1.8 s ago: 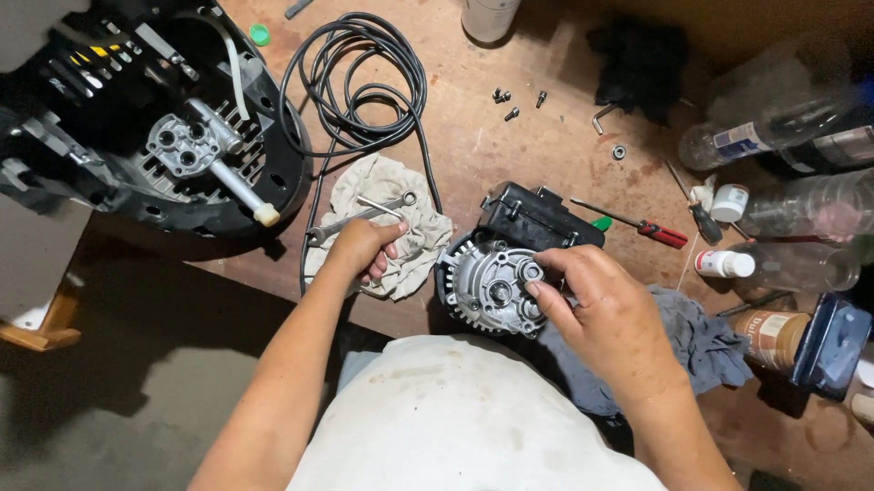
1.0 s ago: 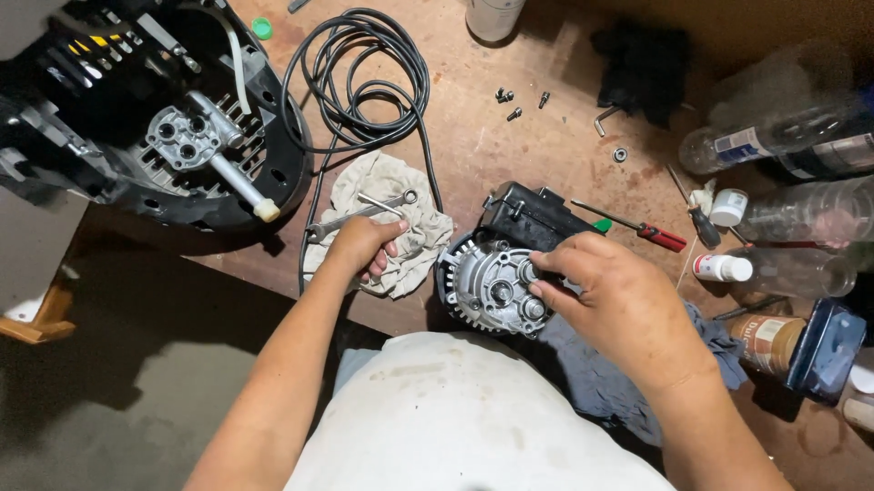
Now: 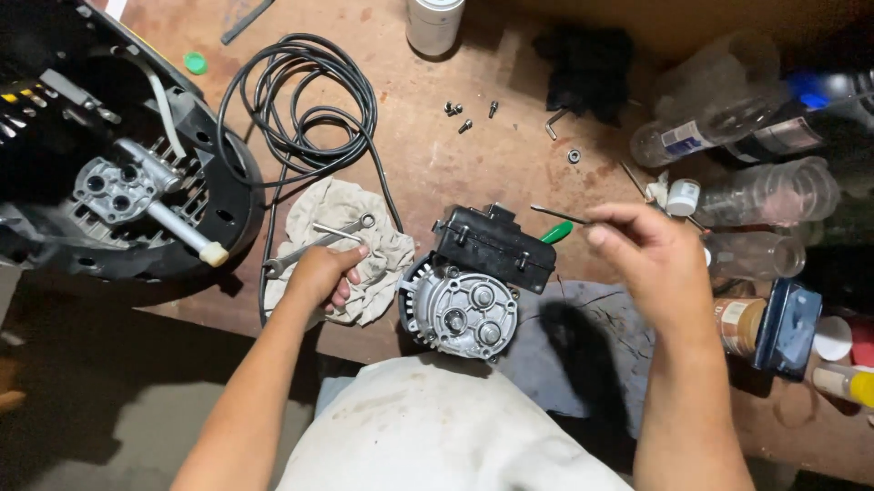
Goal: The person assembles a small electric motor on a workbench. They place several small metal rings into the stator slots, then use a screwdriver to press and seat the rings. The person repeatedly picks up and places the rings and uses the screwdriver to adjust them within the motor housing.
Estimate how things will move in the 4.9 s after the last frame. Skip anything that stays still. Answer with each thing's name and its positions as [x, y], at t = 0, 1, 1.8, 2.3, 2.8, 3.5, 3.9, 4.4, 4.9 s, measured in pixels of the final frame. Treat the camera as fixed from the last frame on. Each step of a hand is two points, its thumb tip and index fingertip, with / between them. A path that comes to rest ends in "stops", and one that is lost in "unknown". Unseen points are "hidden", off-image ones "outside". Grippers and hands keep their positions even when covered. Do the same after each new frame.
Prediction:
small metal ring: [574, 155] [598, 175] hidden hidden hidden hidden [532, 341] [515, 336] [513, 328]
small brownish washer: hidden hidden hidden [551, 346] [459, 324] [454, 331] [450, 327] hidden hidden
left hand: [366, 253]/[358, 282] [369, 252]/[359, 280] [364, 249]/[355, 282] [400, 341]/[404, 328] [426, 344]/[434, 319] [440, 337]/[447, 328] [433, 328]/[437, 334] [454, 338]/[447, 321] [454, 339]/[449, 321]
right hand: [585, 236]/[586, 212] [601, 150]/[597, 156] [595, 174]/[602, 179] [559, 345]/[559, 333] [473, 324]/[469, 312] [496, 333]/[495, 317] [532, 346]/[523, 314] [510, 352]/[506, 312] [508, 341]/[513, 302]

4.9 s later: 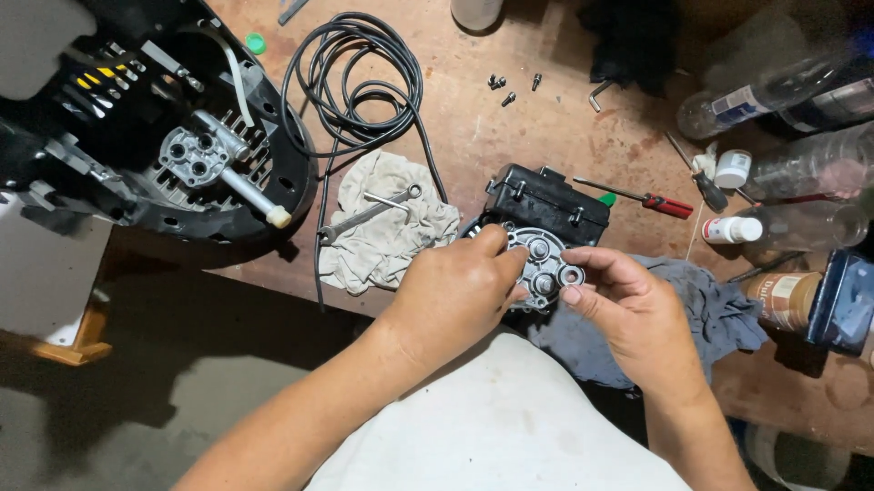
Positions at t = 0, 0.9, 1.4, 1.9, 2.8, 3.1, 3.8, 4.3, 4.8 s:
black and orange screwdriver: hidden hidden hidden hidden [609, 284] [608, 289] [481, 358] [474, 335] [451, 347]
small metal ring: [572, 277] [518, 273] [516, 270] stops
left hand: [515, 284]/[511, 267] [496, 287]/[501, 268] [497, 280]/[502, 277] [498, 271]/[494, 279] [495, 284]/[499, 273] [495, 299]/[496, 292] [497, 294]/[522, 253] [494, 291]/[521, 253] [540, 280]/[544, 273]
right hand: [565, 291]/[569, 255] [524, 286]/[523, 253] [529, 283]/[521, 255] [528, 280]/[521, 262] [601, 308]/[616, 293] [607, 303]/[622, 298] [482, 365]/[475, 357] [463, 341]/[470, 330] [460, 338]/[468, 328]

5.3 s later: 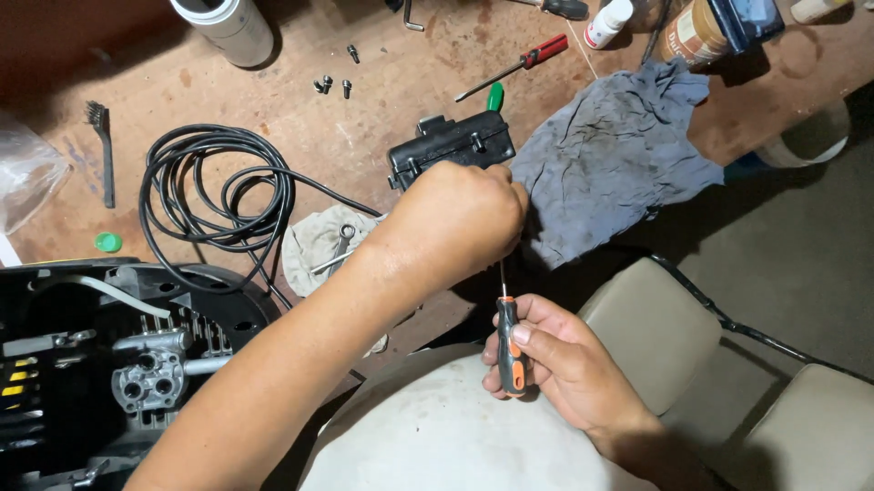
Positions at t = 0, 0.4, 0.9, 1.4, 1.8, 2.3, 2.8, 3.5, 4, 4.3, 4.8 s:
black and orange screwdriver: [507, 319] [506, 321] [517, 317] [504, 309] [527, 323] [543, 323] [548, 322] [574, 248] [572, 148] [591, 129] [589, 111]
left hand: [500, 215]/[499, 215] [520, 198]/[533, 212] [398, 234]/[411, 255] [450, 284]/[437, 220] [521, 231]/[498, 219] [518, 243]/[499, 214] [487, 232]/[487, 236] [476, 246]/[464, 227] [408, 275]/[386, 259] [394, 280]/[381, 281] [410, 291]/[371, 272]
right hand: [515, 329]/[500, 323] [513, 331]/[512, 333] [531, 326]/[510, 325] [510, 323]/[497, 322] [536, 338]/[522, 334] [552, 339]/[536, 330] [556, 337]/[540, 328] [578, 260]/[575, 250] [576, 166]/[577, 144] [599, 148]/[598, 121] [573, 176]/[566, 139]

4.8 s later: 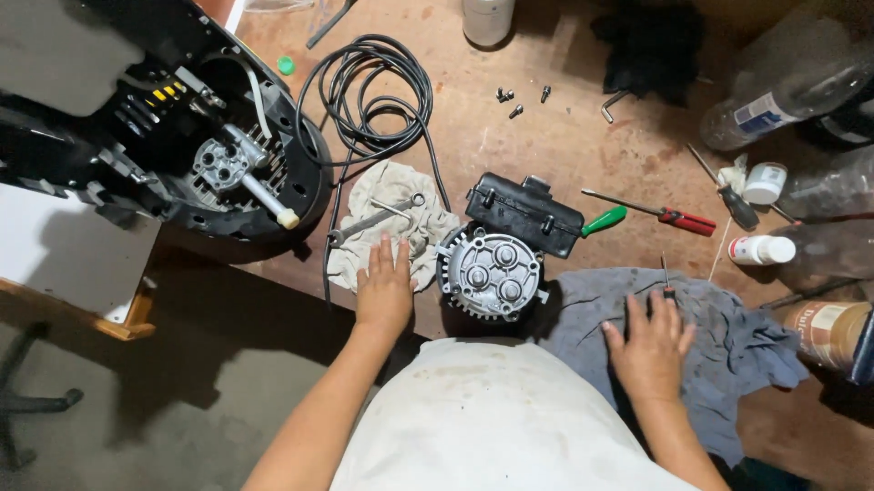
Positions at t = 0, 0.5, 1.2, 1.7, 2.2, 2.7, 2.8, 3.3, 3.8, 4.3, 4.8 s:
left hand: [413, 280]/[403, 242] [431, 299]/[406, 239] [430, 299]/[405, 239] [429, 300]/[405, 242] [430, 300]/[404, 242] [429, 300]/[404, 241] [429, 300]/[404, 242] [429, 300]/[403, 241] [400, 295]/[400, 261] [302, 252]/[322, 250] [348, 267]/[344, 246]
right hand: [606, 327]/[631, 297] [595, 325]/[625, 291] [595, 326]/[623, 291] [595, 334]/[620, 294] [594, 334]/[620, 293] [594, 334]/[620, 294] [594, 333]/[619, 294] [594, 333]/[619, 293] [576, 299]/[601, 272] [557, 299]/[600, 268] [570, 294]/[597, 273]

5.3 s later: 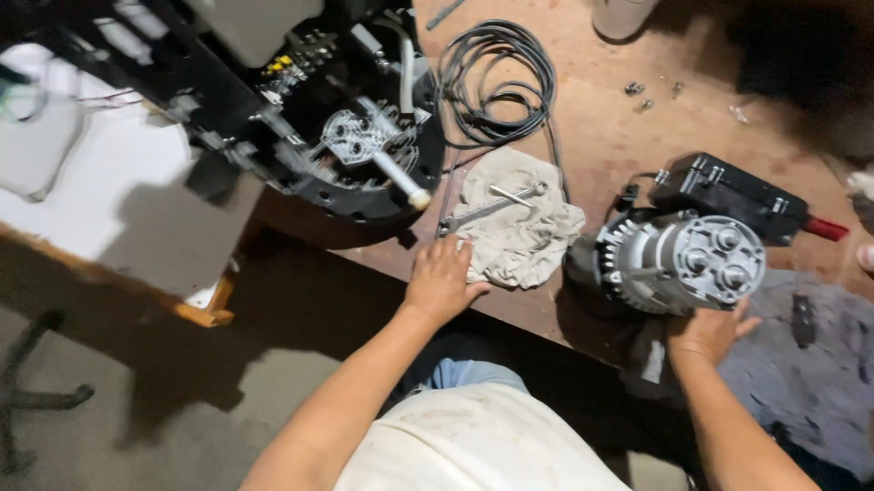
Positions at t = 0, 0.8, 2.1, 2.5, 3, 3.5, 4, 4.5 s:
left hand: [490, 287]/[466, 239] [483, 280]/[468, 242] [483, 281]/[468, 240] [482, 282]/[467, 242] [483, 281]/[467, 241] [464, 260]/[449, 234] [417, 198]/[426, 201] [425, 191]/[433, 193]
right hand: [676, 300]/[703, 273] [684, 314]/[723, 282] [681, 294]/[720, 275] [691, 305]/[698, 313] [678, 301]/[721, 272] [666, 300]/[718, 277] [695, 287]/[700, 292] [698, 293]/[701, 300]

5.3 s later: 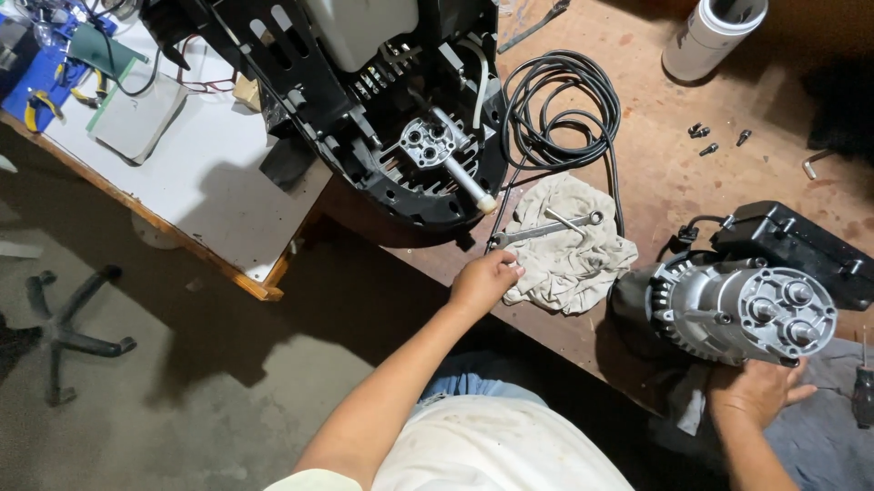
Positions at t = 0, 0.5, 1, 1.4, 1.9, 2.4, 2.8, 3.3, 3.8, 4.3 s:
left hand: [520, 269]/[515, 260] [519, 271]/[514, 260] [522, 273]/[516, 260] [523, 273]/[518, 260] [525, 272]/[519, 259] [524, 273]/[519, 260] [524, 273]/[518, 259] [524, 274]/[518, 258] [523, 273]/[516, 258] [539, 305]/[531, 262]
right hand: [753, 349]/[757, 347] [726, 361]/[754, 332] [731, 374]/[771, 339] [736, 375]/[774, 337] [732, 360]/[774, 333] [734, 359]/[774, 334] [735, 364]/[780, 338] [740, 362]/[779, 329] [740, 369]/[781, 339] [735, 352]/[780, 328]

